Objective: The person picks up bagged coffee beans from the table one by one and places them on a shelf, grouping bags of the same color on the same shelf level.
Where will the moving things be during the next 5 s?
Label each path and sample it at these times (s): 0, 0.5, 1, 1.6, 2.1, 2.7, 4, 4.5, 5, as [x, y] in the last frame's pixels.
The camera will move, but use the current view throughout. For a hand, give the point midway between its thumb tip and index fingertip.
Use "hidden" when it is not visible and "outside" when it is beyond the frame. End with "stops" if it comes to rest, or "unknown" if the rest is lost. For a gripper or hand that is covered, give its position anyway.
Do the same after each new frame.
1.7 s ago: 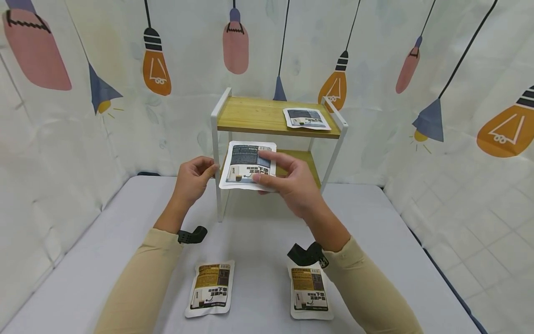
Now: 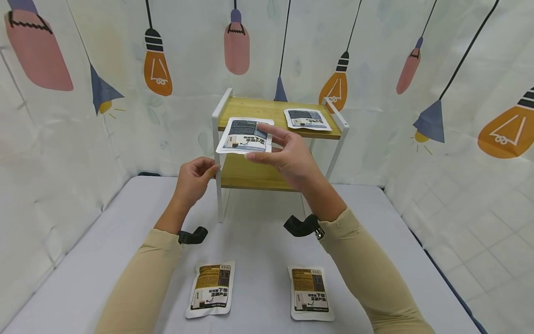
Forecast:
white coffee bag with blue label: [246, 135] [246, 132] [246, 127] [246, 122] [246, 119] [247, 116] stops
right hand: [243, 138] [242, 135] [243, 130] [243, 126] [242, 125] [244, 122] [244, 121] [246, 119] [252, 132]

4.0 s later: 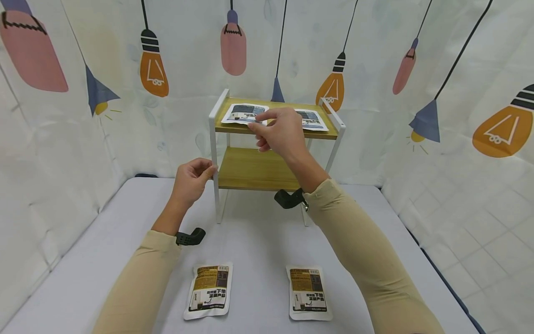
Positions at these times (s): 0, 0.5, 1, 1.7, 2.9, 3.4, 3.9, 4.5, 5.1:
right hand: [241, 121] [242, 119] [249, 133] [257, 170] [290, 219] [296, 238] [300, 254] [303, 273] [303, 286]

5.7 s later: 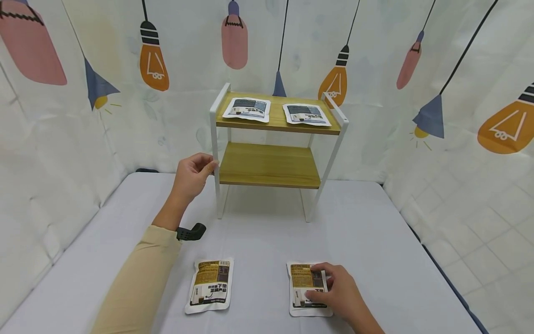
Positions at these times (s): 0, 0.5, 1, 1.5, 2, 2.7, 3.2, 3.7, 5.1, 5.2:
white coffee bag with brown label: [309, 289] [308, 288] [308, 287] [306, 286] [304, 285] [302, 279] [301, 270] [300, 259] [297, 233] [297, 231]
right hand: [301, 287] [300, 286] [298, 286] [295, 286] [294, 285] [293, 278] [291, 267] [291, 258] [290, 233] [290, 230]

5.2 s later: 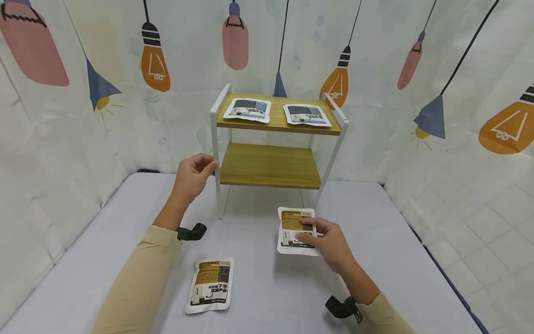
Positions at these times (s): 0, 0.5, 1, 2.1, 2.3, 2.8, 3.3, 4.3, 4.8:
white coffee bag with brown label: [297, 231] [298, 221] [298, 211] [300, 197] [299, 195] [299, 193] [299, 191] [299, 186] [299, 184]
right hand: [290, 231] [291, 221] [293, 211] [294, 196] [294, 196] [293, 198] [293, 199] [294, 193] [293, 192]

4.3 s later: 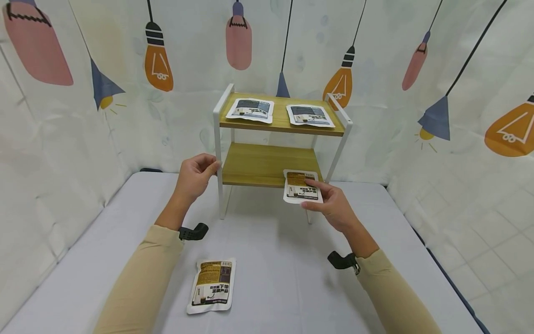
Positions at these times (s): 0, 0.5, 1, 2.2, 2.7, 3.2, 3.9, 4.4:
white coffee bag with brown label: [302, 186] [302, 185] [301, 183] [300, 178] [299, 176] [299, 174] stops
right hand: [296, 194] [296, 192] [295, 191] [298, 187] [297, 185] [296, 184] [294, 182] [294, 181]

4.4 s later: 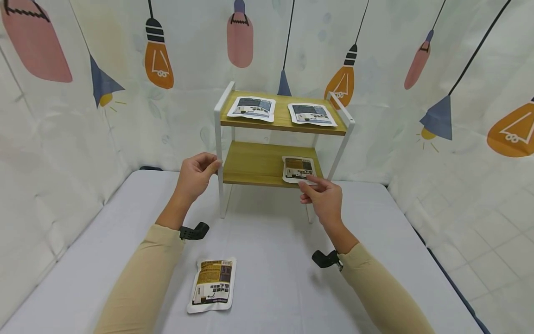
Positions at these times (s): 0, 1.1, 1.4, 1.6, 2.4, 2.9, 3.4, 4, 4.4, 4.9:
right hand: [295, 180] [292, 184] [278, 197] [267, 207] [236, 246] [220, 263] [207, 268] [203, 274] [201, 276] [199, 278]

